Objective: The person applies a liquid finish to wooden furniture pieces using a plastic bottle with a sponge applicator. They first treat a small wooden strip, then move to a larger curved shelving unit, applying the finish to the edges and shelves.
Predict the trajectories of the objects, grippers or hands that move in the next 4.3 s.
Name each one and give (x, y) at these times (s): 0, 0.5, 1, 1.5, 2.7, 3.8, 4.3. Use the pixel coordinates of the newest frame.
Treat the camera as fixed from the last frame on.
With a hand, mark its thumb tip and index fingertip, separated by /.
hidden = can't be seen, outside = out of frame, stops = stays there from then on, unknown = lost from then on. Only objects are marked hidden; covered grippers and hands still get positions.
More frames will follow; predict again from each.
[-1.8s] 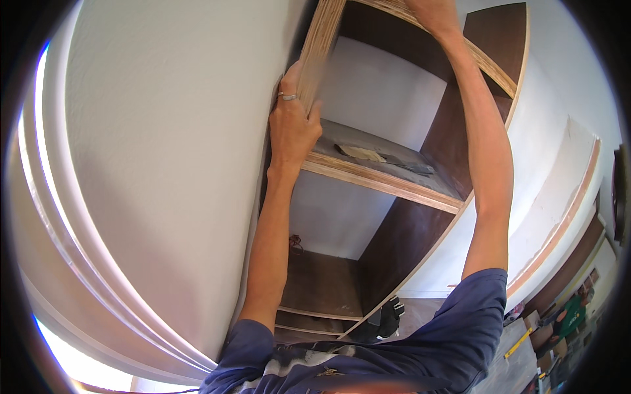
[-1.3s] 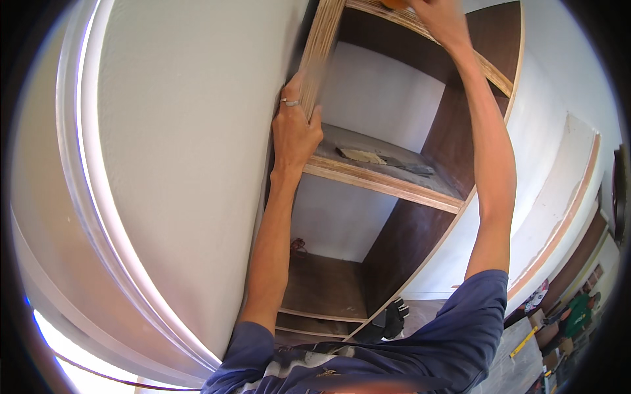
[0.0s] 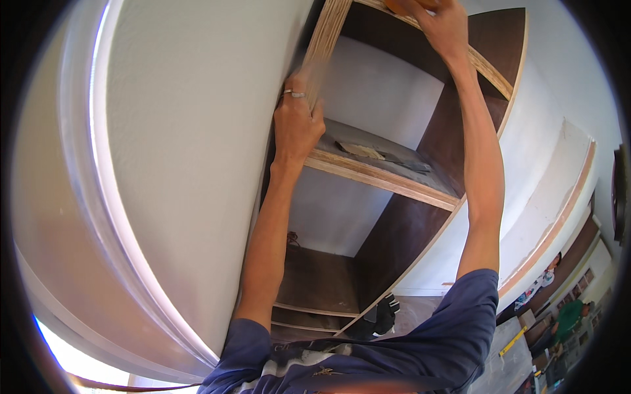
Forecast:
plastic bottle of amber liquid with black cap: (412, 5) (414, 4) (434, 8) (450, 2) (436, 7) (461, 11) (452, 3)
right hand: outside outside outside outside (408, 1)/outside (450, 3)/(454, 0) outside

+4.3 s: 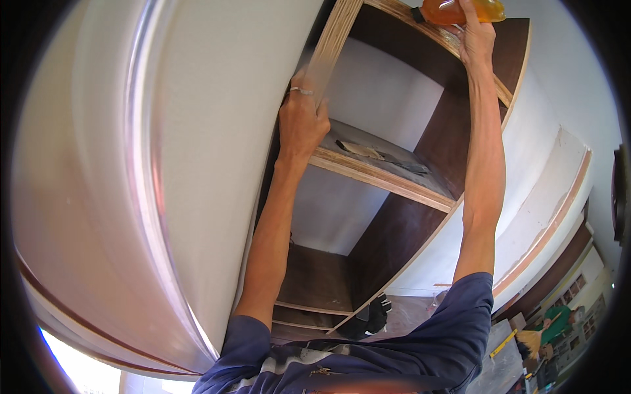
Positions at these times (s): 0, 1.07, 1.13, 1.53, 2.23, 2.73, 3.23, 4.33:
plastic bottle of amber liquid with black cap: (459, 11) (447, 19) (454, 26) (418, 11) (507, 60) (512, 68) (544, 189) (527, 96)
right hand: outside (420, 19)/(430, 11) (428, 24)/(437, 15) (412, 4)/(420, 1) (492, 54)/(497, 50) (501, 62)/(507, 60) (550, 183)/(552, 189) (542, 93)/(535, 83)

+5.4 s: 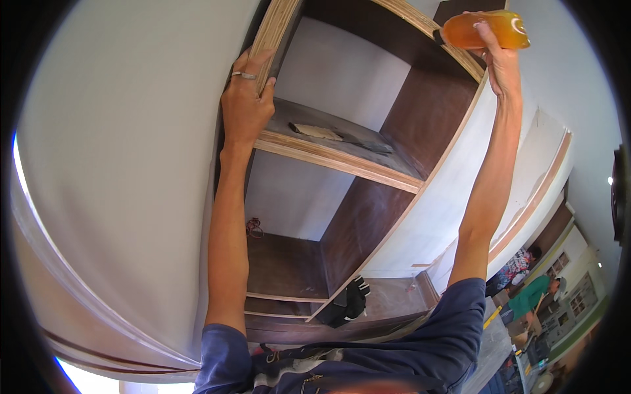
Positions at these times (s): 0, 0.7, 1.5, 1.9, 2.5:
plastic bottle of amber liquid with black cap: (483, 31) (480, 33) (463, 19) (455, 22) (471, 43)
right hand: (480, 26)/(477, 16) (475, 24)/(480, 23) (449, 11)/(459, 13) (436, 13)/(446, 16) (454, 31)/(458, 34)

